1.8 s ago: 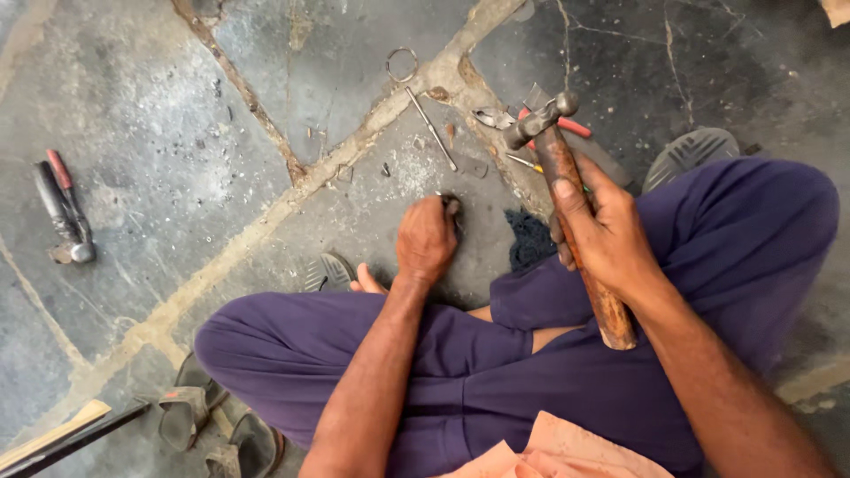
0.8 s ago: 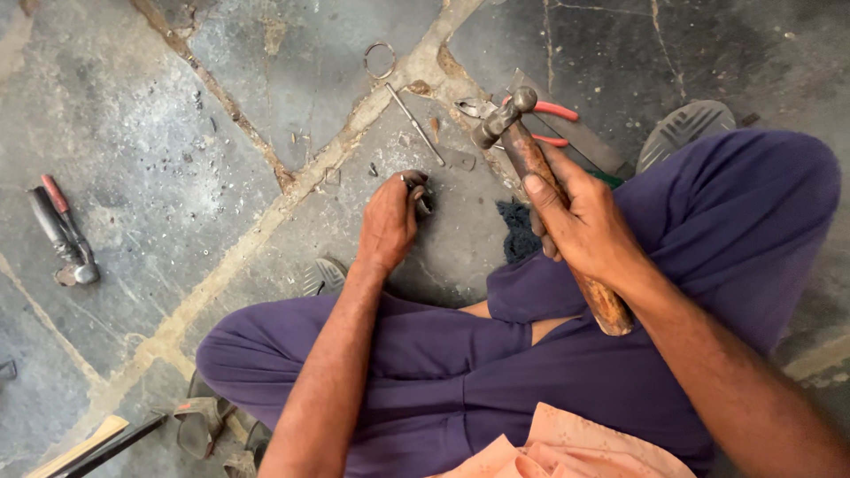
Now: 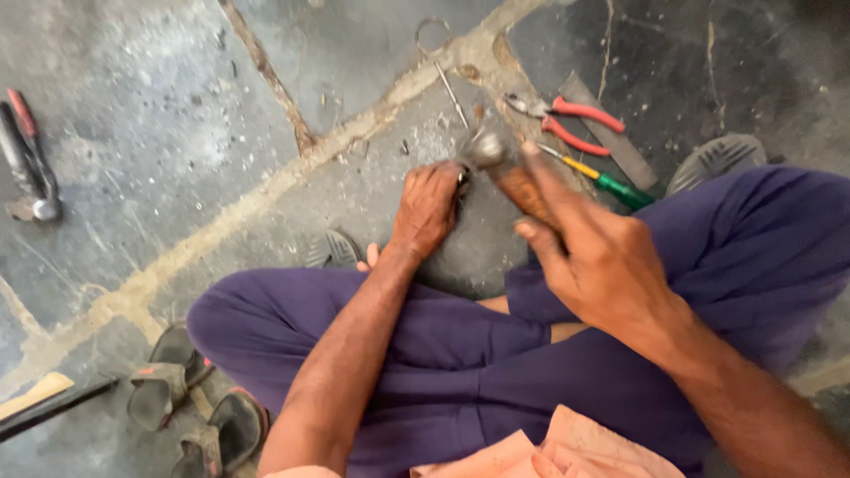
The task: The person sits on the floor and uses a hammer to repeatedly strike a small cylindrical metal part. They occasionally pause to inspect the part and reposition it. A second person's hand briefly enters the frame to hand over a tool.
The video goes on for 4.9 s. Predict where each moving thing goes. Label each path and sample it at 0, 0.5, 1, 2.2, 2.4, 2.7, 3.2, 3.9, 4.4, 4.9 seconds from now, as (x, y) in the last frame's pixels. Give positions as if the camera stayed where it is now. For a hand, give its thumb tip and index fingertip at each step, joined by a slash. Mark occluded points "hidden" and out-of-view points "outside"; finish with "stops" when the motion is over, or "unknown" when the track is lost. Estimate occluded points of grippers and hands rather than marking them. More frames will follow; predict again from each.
wooden-handled ball-peen hammer: (545, 219) (545, 206) (550, 205) (532, 217) (560, 198) (549, 203) (541, 224) (533, 219) (558, 206) (556, 201)
cylindrical metal part: (458, 183) (452, 189) (453, 199) (458, 202) (452, 196) (455, 202) (462, 206) (457, 200) stops
thin metal pin punch: (461, 177) (444, 172) (446, 183) (456, 189) (438, 173) (455, 192) hidden hidden (438, 178) (438, 176)
left hand: (453, 192)/(460, 171) (455, 184)/(457, 171) (454, 195)/(455, 182) (454, 202)/(459, 187) (452, 187)/(452, 181) (459, 204)/(462, 191) (456, 213)/(470, 194) (453, 201)/(463, 180) (448, 193)/(450, 184) (451, 188)/(451, 178)
right hand: (516, 228)/(530, 149) (527, 207)/(538, 148) (531, 208)/(544, 151) (510, 227)/(516, 166) (541, 201)/(559, 146) (533, 207)/(546, 152) (525, 240)/(537, 173) (518, 230)/(525, 163) (535, 211)/(552, 155) (542, 203)/(553, 151)

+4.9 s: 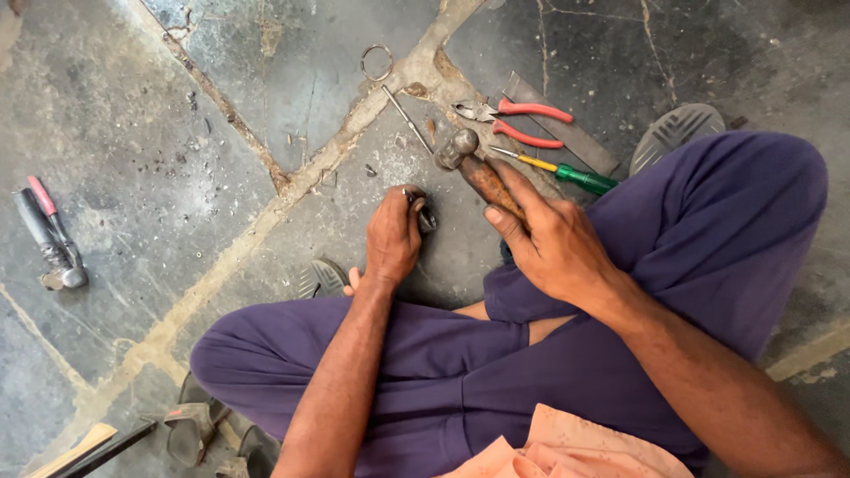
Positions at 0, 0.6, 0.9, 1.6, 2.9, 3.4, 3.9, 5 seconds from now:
wooden-handled ball-peen hammer: (507, 207) (490, 224) (467, 221) (502, 208) (486, 230) (502, 218) (503, 215) (493, 225)
thin metal pin punch: (405, 193) (419, 191) (417, 190) (412, 188) hidden (416, 198) (410, 193) (424, 198)
left hand: (420, 202)/(417, 194) (428, 204)/(422, 194) (428, 203)/(423, 192) (425, 204)/(418, 201) (429, 218)/(431, 200) (420, 210)/(419, 198) (420, 205)/(416, 194) (427, 211)/(422, 197)
right hand: (492, 212)/(498, 158) (476, 235)/(478, 166) (450, 233)/(440, 164) (482, 210)/(490, 154) (474, 248)/(471, 183) (483, 230)/(488, 173) (488, 216)/(494, 161) (476, 237)/(479, 171)

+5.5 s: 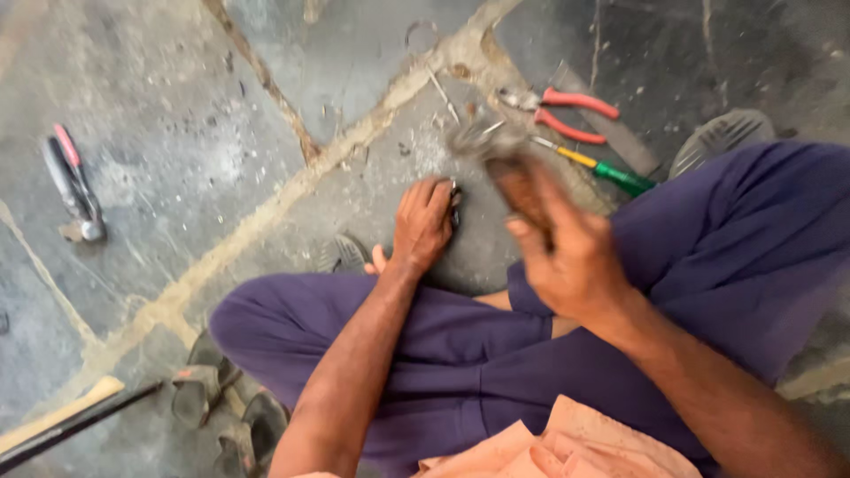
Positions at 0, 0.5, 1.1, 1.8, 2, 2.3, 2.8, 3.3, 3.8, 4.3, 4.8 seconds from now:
wooden-handled ball-peen hammer: (534, 212) (550, 204) (538, 209) (517, 215) (546, 197) (538, 203) (539, 208) (529, 229) (517, 245) (511, 235) (571, 210)
cylindrical metal part: (452, 207) (448, 211) (451, 212) (449, 213) (451, 212) (454, 213) (452, 215) (454, 217) (454, 220) (450, 217) (433, 217)
thin metal pin punch: (453, 185) (437, 185) (445, 188) (450, 186) (450, 187) (462, 199) (455, 210) (459, 213) (427, 202) (394, 191) (361, 179)
left hand: (449, 203)/(450, 188) (449, 196)/(443, 190) (451, 201)/(447, 191) (454, 203)/(450, 192) (455, 202)/(451, 192) (459, 212)/(458, 199) (452, 220)/(457, 204) (452, 223)/(459, 204) (455, 224)/(460, 205) (450, 221)/(454, 204) (372, 182)/(378, 176)
right hand: (502, 219)/(517, 154) (530, 196)/(544, 147) (519, 207)/(533, 156) (498, 223)/(502, 170) (525, 190)/(537, 144) (517, 197)/(529, 149) (518, 204)/(528, 156) (509, 236)/(516, 174) (502, 258)/(500, 195) (502, 246)/(503, 187) (566, 169)/(545, 155)

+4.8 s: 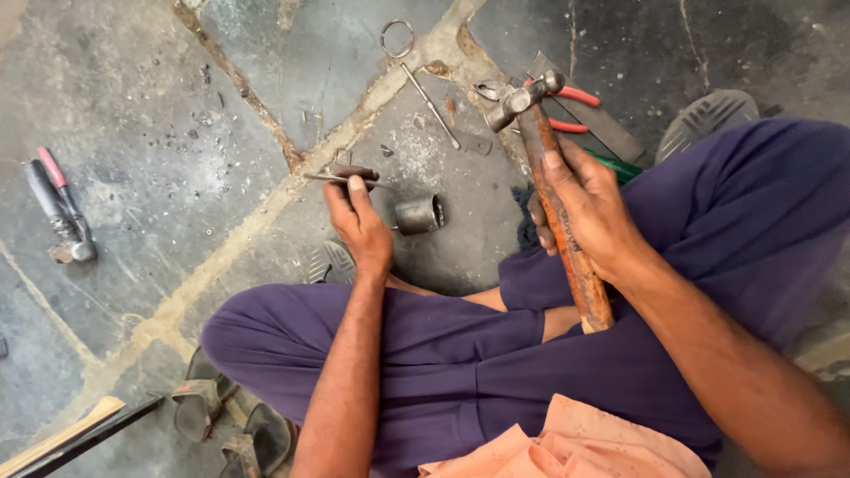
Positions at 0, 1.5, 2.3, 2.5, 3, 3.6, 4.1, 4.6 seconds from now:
wooden-handled ball-peen hammer: (558, 199) (551, 189) (565, 181) (565, 181) (565, 181) (565, 181) (564, 192) (566, 183)
cylindrical metal part: (420, 214) (361, 204) (414, 205) (425, 214) (424, 201) (444, 201) (434, 191) (437, 193)
thin metal pin punch: (343, 179) (366, 212) (440, 182) (449, 180) (471, 156) (444, 186) (417, 172) (423, 171)
left hand: (354, 181)/(360, 175) (401, 211)/(342, 175) (426, 225)/(412, 181) (434, 237)/(428, 193) (432, 223)/(425, 173) (446, 193)/(448, 167) (433, 178)/(430, 176) (439, 180)/(436, 179)
right hand: (550, 156)/(528, 143) (539, 139)/(532, 153) (477, 195)/(463, 156) (482, 191)/(464, 173) (491, 165)/(490, 153) (447, 199)/(450, 156) (525, 179)/(572, 130) (523, 176)/(553, 129)

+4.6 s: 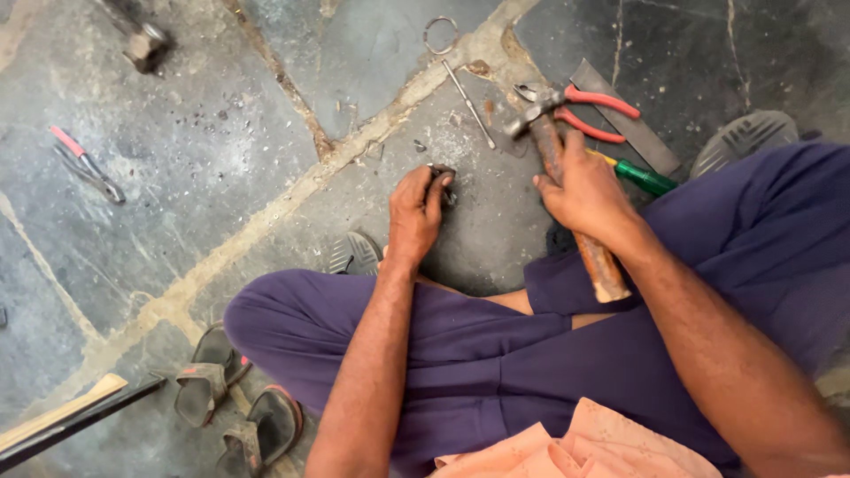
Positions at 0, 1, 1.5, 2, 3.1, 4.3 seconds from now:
wooden-handled ball-peen hammer: (568, 190) (489, 208) (512, 191) (533, 181) (526, 192) (523, 187)
right hand: (530, 180)/(561, 136) (469, 220)/(471, 151) (494, 208)/(504, 150) (507, 195)/(525, 129) (503, 195)/(514, 139) (505, 197)/(516, 138)

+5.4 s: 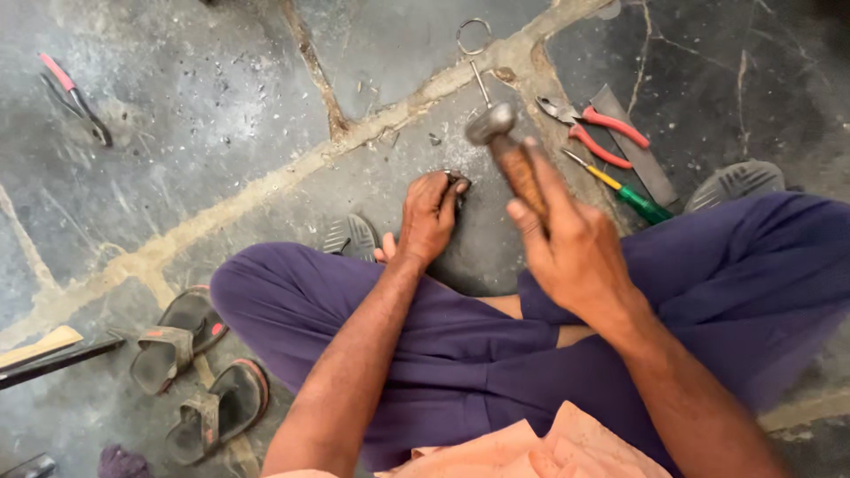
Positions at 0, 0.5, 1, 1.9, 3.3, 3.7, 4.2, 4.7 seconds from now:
wooden-handled ball-peen hammer: (531, 197) (556, 193) (580, 220) (544, 196) (573, 189) (560, 193) (583, 209) (562, 193)
right hand: (520, 217)/(539, 155) (543, 199)/(564, 145) (539, 222)/(582, 144) (530, 206)/(548, 151) (558, 186)/(578, 137) (544, 192)/(563, 142) (554, 213)/(589, 139) (542, 189)/(560, 140)

